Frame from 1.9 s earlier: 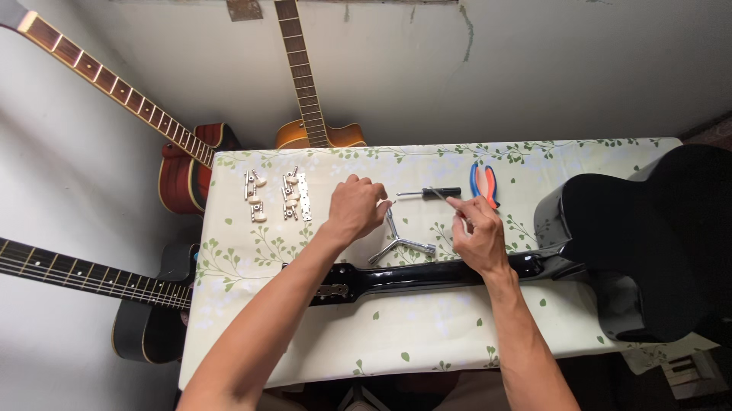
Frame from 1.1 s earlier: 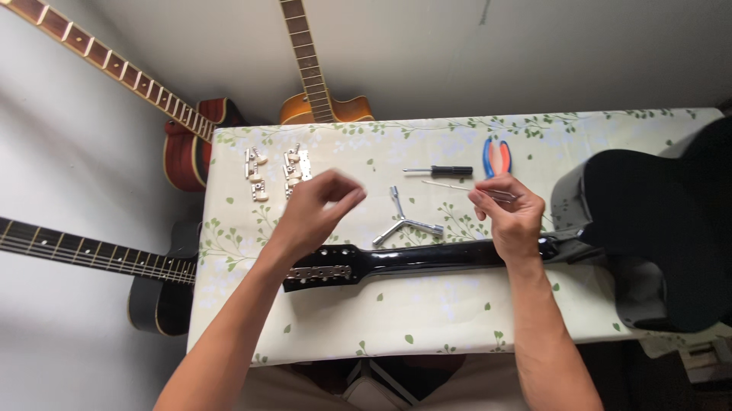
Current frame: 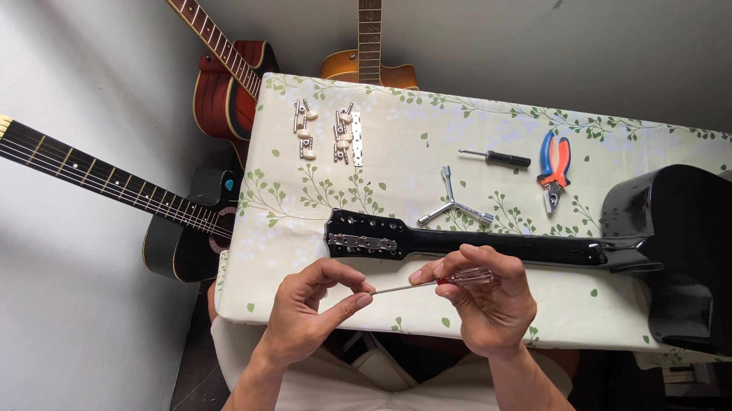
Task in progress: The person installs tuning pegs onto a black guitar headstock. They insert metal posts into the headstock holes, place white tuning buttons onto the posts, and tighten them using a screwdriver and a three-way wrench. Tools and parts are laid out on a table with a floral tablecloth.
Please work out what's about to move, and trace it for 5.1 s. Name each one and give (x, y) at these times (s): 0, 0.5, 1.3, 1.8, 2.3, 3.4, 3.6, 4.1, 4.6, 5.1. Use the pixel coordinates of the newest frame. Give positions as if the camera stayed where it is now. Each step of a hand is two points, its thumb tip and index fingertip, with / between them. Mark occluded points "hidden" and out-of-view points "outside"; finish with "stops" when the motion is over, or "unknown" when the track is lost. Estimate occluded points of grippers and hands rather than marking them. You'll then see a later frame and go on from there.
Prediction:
screwdriver with clear and red handle: (440, 281) (434, 281) (401, 218) (384, 231) (369, 233) (354, 239) (348, 238) (355, 238) (455, 172) (406, 179)
tiny screw: (372, 293) (379, 290) (348, 237) (351, 234) (348, 239) hidden hidden hidden hidden hidden
left hand: (367, 299)/(359, 284) (377, 296)/(374, 285) (349, 249)/(347, 234) (351, 251)/(351, 237) (350, 251)/(349, 237) (347, 247)/(348, 242) (343, 243)/(345, 243) (330, 250)/(331, 243) (337, 248)/(335, 247) (337, 247)/(335, 247)
right hand: (443, 287)/(468, 252) (435, 286)/(449, 269) (398, 228)/(418, 185) (382, 240)/(394, 208) (371, 245)/(375, 219) (347, 245)/(370, 240) (360, 238)/(346, 239) (359, 241)/(366, 237) (442, 174)/(438, 162) (384, 181)/(382, 178)

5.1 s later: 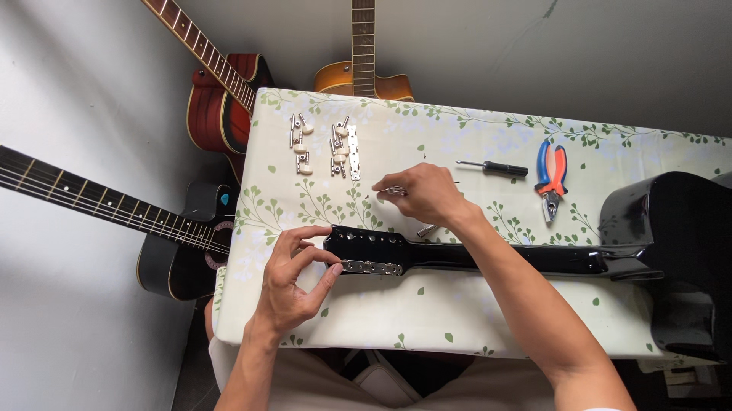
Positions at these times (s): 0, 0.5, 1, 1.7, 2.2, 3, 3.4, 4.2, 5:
screwdriver with clear and red handle: (405, 191) (393, 193) (422, 289) (428, 301) (446, 277) (458, 276) (458, 278) (460, 283) (422, 251)
tiny screw: hidden hidden hidden hidden hidden (403, 289) (401, 290) (403, 292) (390, 257)
left hand: (338, 264)/(337, 265) (337, 266)/(337, 265) (346, 261)/(324, 213) (354, 301)/(352, 286) (400, 286)/(394, 283) (391, 288)/(392, 293) (390, 288)/(390, 294) (394, 291)/(392, 297) (378, 253)/(375, 257)
right hand: (384, 194)/(381, 191) (376, 198)/(375, 193) (398, 288)/(387, 283) (418, 301)/(408, 293) (433, 279)/(428, 274) (478, 265)/(465, 265) (477, 268)/(463, 268) (481, 282)/(464, 271) (413, 250)/(407, 236)

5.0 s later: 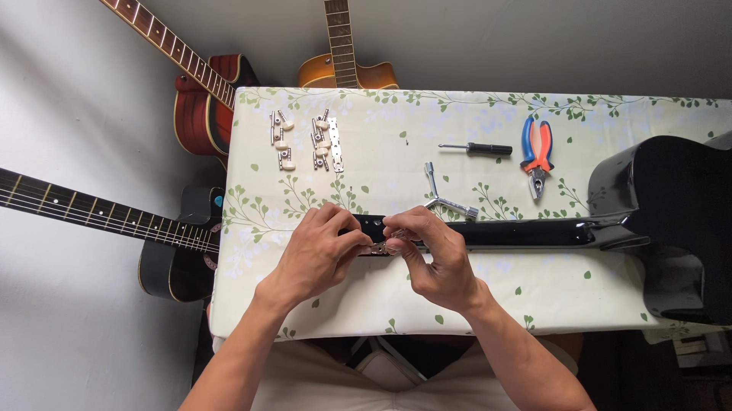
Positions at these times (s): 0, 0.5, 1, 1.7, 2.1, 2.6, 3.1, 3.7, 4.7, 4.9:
screwdriver with clear and red handle: (400, 237) (393, 237) (389, 239) (392, 242) (394, 243) (426, 244) (425, 273) (440, 248) (414, 264) (424, 269)
tiny screw: (373, 245) hidden hidden hidden hidden hidden hidden (390, 254) (392, 259) (393, 261)
left hand: (364, 243)/(360, 247) (362, 242)/(359, 243) (380, 245)/(380, 245) (377, 242)/(373, 249) (373, 242)/(368, 251) (370, 265)/(374, 252) (369, 269)/(365, 263) (377, 262)/(382, 259) (387, 263)/(389, 261) (390, 267)/(393, 259)
right hand: (392, 237)/(384, 224) (385, 241)/(378, 227) (364, 245)/(394, 236) (384, 249)/(399, 239) (386, 242)/(417, 250) (408, 247)/(408, 244) (403, 262)/(397, 255) (423, 238)/(417, 214) (399, 264)/(400, 260) (398, 265)/(400, 266)

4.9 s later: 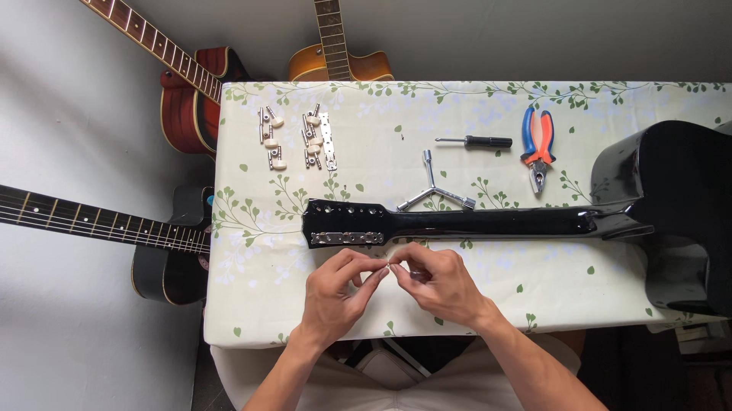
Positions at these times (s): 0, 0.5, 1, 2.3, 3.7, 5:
screwdriver with clear and red handle: (421, 272) (423, 287) (447, 274) (361, 223) (364, 228) (435, 271)
tiny screw: (388, 265) (379, 296) (370, 293) (338, 237) hidden hidden
left hand: (385, 271)/(388, 263) (379, 300)/(377, 296) (366, 300)/(358, 294) (331, 235)/(340, 207) (342, 231)/(344, 241) (319, 225)/(302, 202)
right hand: (393, 269)/(395, 269) (385, 298)/(384, 297) (436, 286)/(422, 268) (349, 230)/(342, 212) (348, 232)/(369, 227) (393, 262)/(389, 255)

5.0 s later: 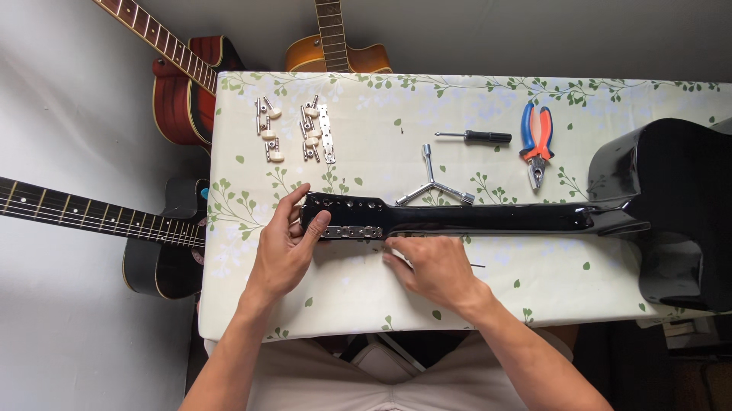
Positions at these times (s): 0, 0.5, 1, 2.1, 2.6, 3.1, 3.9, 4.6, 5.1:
screwdriver with clear and red handle: (435, 265) (440, 280) (434, 274) (465, 284) (457, 270) (479, 284) (472, 278) (419, 278) (423, 312)
perforated metal tuner plate: (327, 134) (327, 134) (327, 134) (327, 134) (327, 134) (326, 132) (357, 172) (355, 225) (408, 216)
tuning peg with white button: (311, 148) (311, 148) (311, 148) (311, 148) (311, 148) (300, 150) (279, 154) (314, 176) (314, 176)
small metal tuning post: hidden hidden hidden hidden hidden hidden (292, 125) (448, 114) (448, 114)
tiny screw: hidden hidden hidden (396, 297) hidden hidden hidden hidden (378, 295)
left hand: (319, 217)/(301, 193) (320, 255)/(303, 220) (307, 225)/(303, 206) (390, 295)/(392, 302) (384, 274)/(380, 274) (328, 149)/(315, 149) (346, 169)/(361, 172) (361, 233)/(367, 215) (371, 300)/(381, 294)
right hand: (392, 255)/(389, 248) (404, 262)/(399, 260) (401, 260)/(402, 258) (457, 303)/(434, 283) (471, 277)/(461, 272) (471, 286)/(461, 280) (455, 276)/(449, 273) (382, 269)/(390, 272) (383, 305)/(382, 297)

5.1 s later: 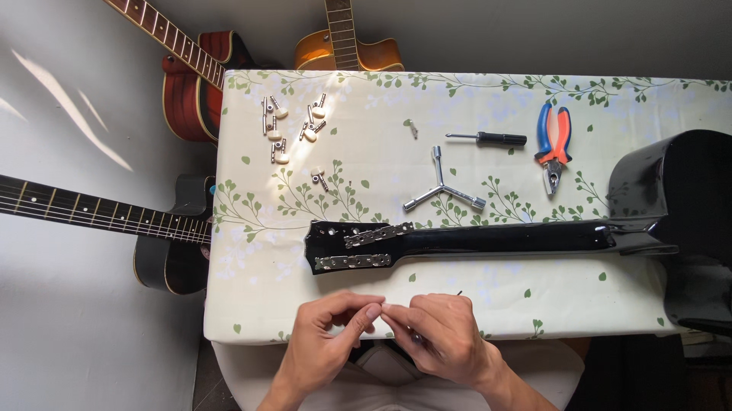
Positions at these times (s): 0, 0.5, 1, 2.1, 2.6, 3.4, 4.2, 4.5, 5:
screwdriver with clear and red handle: (428, 326) (437, 335) (476, 308) (470, 291) (476, 289) (505, 270) (374, 227) (367, 228) (362, 228)
perforated metal tuner plate: (379, 234) (379, 234) (379, 234) (379, 234) (379, 234) (374, 233) (345, 233) stops
tiny screw: (382, 306) (388, 332) (389, 304) (396, 291) (401, 286) (424, 264) hidden hidden hidden
left hand: (376, 310)/(385, 304) (385, 333)/(391, 339) (378, 303)/(382, 314) (388, 291)/(395, 296) (383, 285)/(397, 282) (347, 246)/(347, 235) (325, 240)/(326, 229) stops
right hand: (387, 317)/(387, 309) (392, 334)/(398, 326) (513, 316)/(484, 305) (498, 297)/(489, 280) (506, 297)/(496, 278) (539, 276)/(529, 258) (383, 232)/(371, 208) (374, 234)/(359, 211) (366, 234)/(346, 212)

